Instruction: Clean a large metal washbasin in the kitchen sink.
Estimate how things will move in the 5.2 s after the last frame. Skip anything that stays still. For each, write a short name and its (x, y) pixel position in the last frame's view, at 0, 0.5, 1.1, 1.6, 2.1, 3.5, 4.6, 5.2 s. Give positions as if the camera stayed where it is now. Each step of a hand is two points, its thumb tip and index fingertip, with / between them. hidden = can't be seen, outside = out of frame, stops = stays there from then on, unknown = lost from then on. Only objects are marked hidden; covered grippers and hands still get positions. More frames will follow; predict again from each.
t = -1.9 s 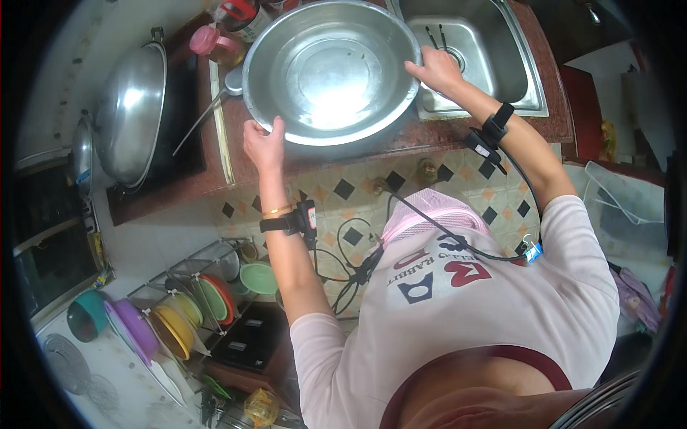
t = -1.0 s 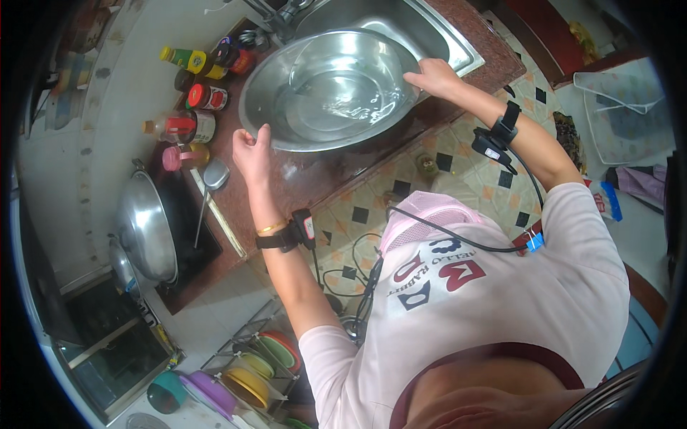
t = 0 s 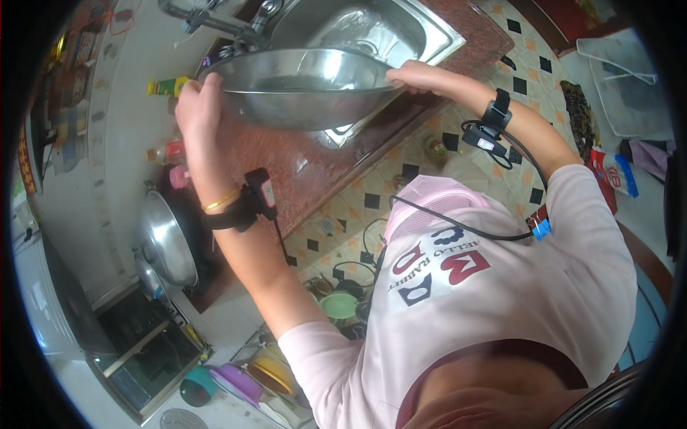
large metal washbasin: (304, 88) (309, 70) (301, 94) (301, 145) (300, 157) (304, 137) (314, 92) (317, 91)
left hand: (212, 76)/(203, 91) (224, 5)/(213, 16) (205, 75)/(189, 91) (279, 212)/(273, 229) (291, 224)/(285, 236) (295, 204)/(292, 220) (314, 145)/(312, 164) (314, 134)/(313, 145)
right hand: (387, 78)/(406, 90) (391, 88)/(406, 99) (384, 91)/(399, 106) (365, 105)/(385, 90) (357, 120)/(377, 100) (349, 94)/(370, 86) (290, 14)/(288, 8) (517, 127)/(523, 135)

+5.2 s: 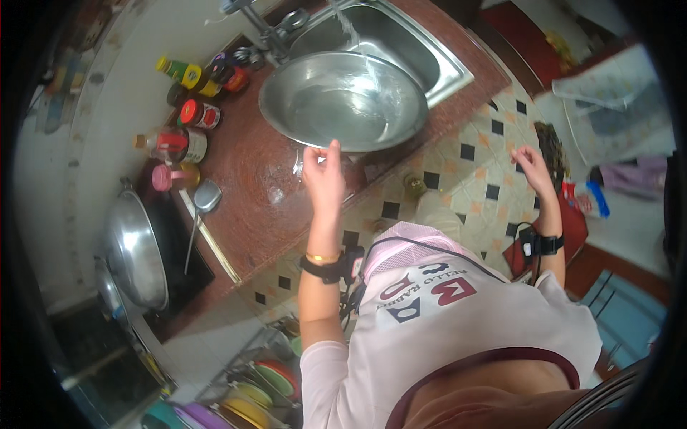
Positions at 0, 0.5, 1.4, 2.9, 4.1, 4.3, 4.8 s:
large metal washbasin: (343, 102) (349, 106) (347, 112) (340, 110) (336, 112) stops
left hand: (334, 144)/(330, 157) (330, 122)/(323, 134) (323, 127)/(321, 135) (321, 171)/(320, 179) (323, 179)/(324, 190) stops
right hand: (513, 152)/(517, 159) (508, 266)/(506, 271) (520, 272)/(518, 276) (377, 19)/(380, 22) (293, 16)/(296, 18) (292, 18)/(295, 19) (300, 24)/(293, 22)

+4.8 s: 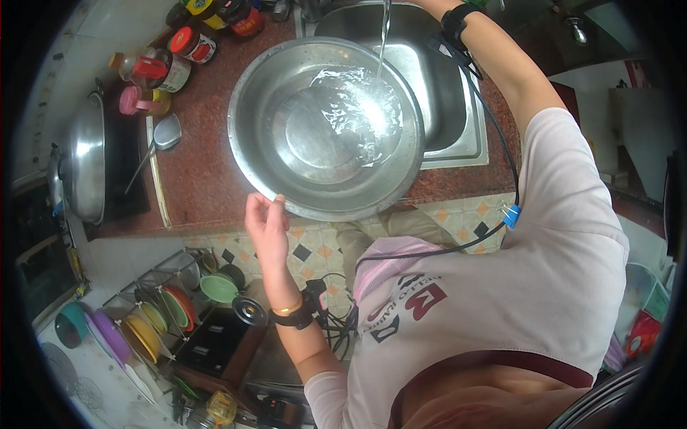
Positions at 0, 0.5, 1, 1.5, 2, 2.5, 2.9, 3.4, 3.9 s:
large metal washbasin: (325, 129) (328, 128) (333, 130) (330, 124) (332, 122) (315, 92) (322, 83) (341, 111) (331, 140)
left hand: (278, 194)/(275, 204) (278, 190)/(276, 202) (282, 186)/(277, 199) (284, 186)/(278, 198) (277, 168)/(269, 183) (283, 12)/(237, 22) outside (273, 85)/(229, 95) (280, 193)/(263, 219)
right hand: outside (346, 59)/(353, 76) (351, 49)/(339, 67) (408, 109)/(425, 98) (403, 128)/(423, 124) (362, 141)/(381, 150) (357, 143)/(373, 155) (402, 141)/(418, 141) (407, 123)/(422, 118)

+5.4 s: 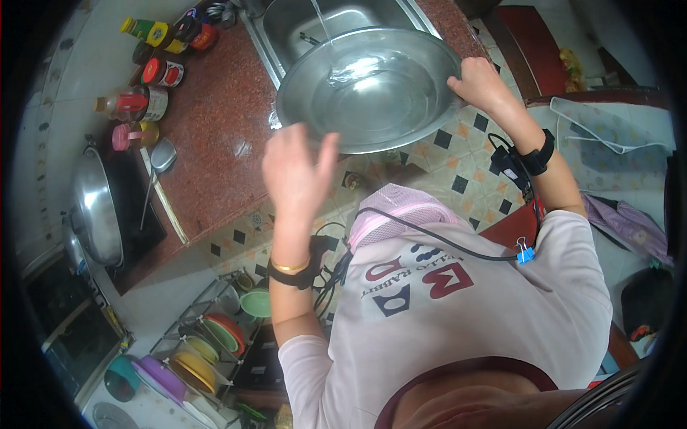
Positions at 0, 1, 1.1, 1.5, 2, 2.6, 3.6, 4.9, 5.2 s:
large metal washbasin: (369, 90) (360, 92) (360, 93) (349, 103) (371, 89) (351, 97) (355, 95) (367, 93) (367, 95)
left hand: (338, 141)/(311, 139) (356, 159)/(348, 148) (346, 162)/(339, 151) (365, 174)/(351, 164) (373, 166)/(353, 143) (344, 161)/(345, 151) (339, 171)/(343, 157) (263, 135)/(284, 116) (261, 126)/(283, 108)
right hand: (451, 81)/(465, 78) (442, 130)/(435, 114) (436, 137)/(429, 122) (445, 133)/(434, 121) (404, 147)/(413, 138) (334, 36)/(338, 38) (315, 21)/(321, 32) (453, 87)/(453, 98) (448, 103)/(446, 115)

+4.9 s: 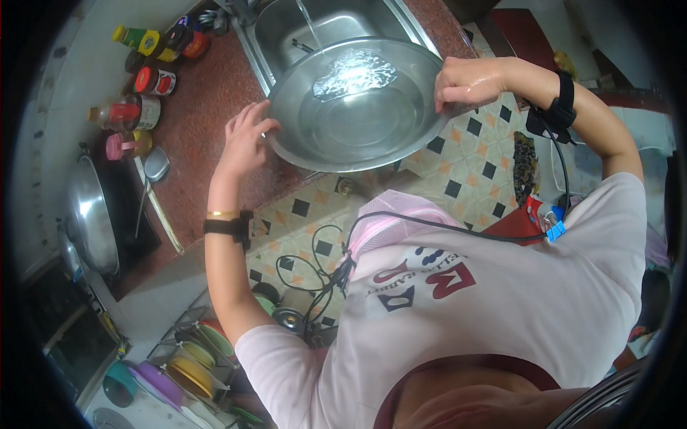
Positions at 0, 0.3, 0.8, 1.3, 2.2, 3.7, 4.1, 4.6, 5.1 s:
large metal washbasin: (357, 104) (357, 106) (375, 103) (368, 98) (367, 99) (386, 91) stops
left hand: (255, 146)/(276, 127) (253, 136)/(274, 118) (259, 130)/(280, 102) (350, 173)/(356, 157) (275, 154)/(297, 143) (338, 10)/(349, 20) (331, 11)/(337, 31) (332, 8)/(342, 17) (329, 14)/(342, 25)
right hand: (444, 98)/(444, 109) (438, 116)/(436, 126) (417, 143)/(417, 151) (398, 139)/(397, 149) (451, 131)/(442, 125) (426, 152)/(418, 145) (424, 153)/(414, 147) (424, 157)/(414, 149) (422, 156)/(418, 152)

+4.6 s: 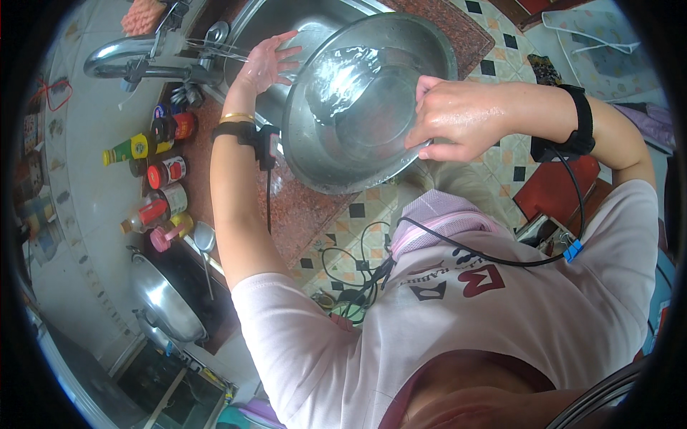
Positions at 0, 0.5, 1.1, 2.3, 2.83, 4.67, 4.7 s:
large metal washbasin: (368, 102) (372, 103) (367, 104) (345, 97) (349, 101) (336, 119) (336, 120)
left hand: (278, 34)/(295, 34) (280, 40)/(300, 41) (340, 47)/(359, 56) (398, 69)/(398, 92) (400, 123)/(392, 121) unknown
right hand: (433, 155)/(422, 147) (430, 156)/(426, 150) (405, 166)/(415, 157) (446, 171)/(422, 161) (464, 12)/(448, 24) (244, 80)/(254, 97) (245, 79)/(255, 95)

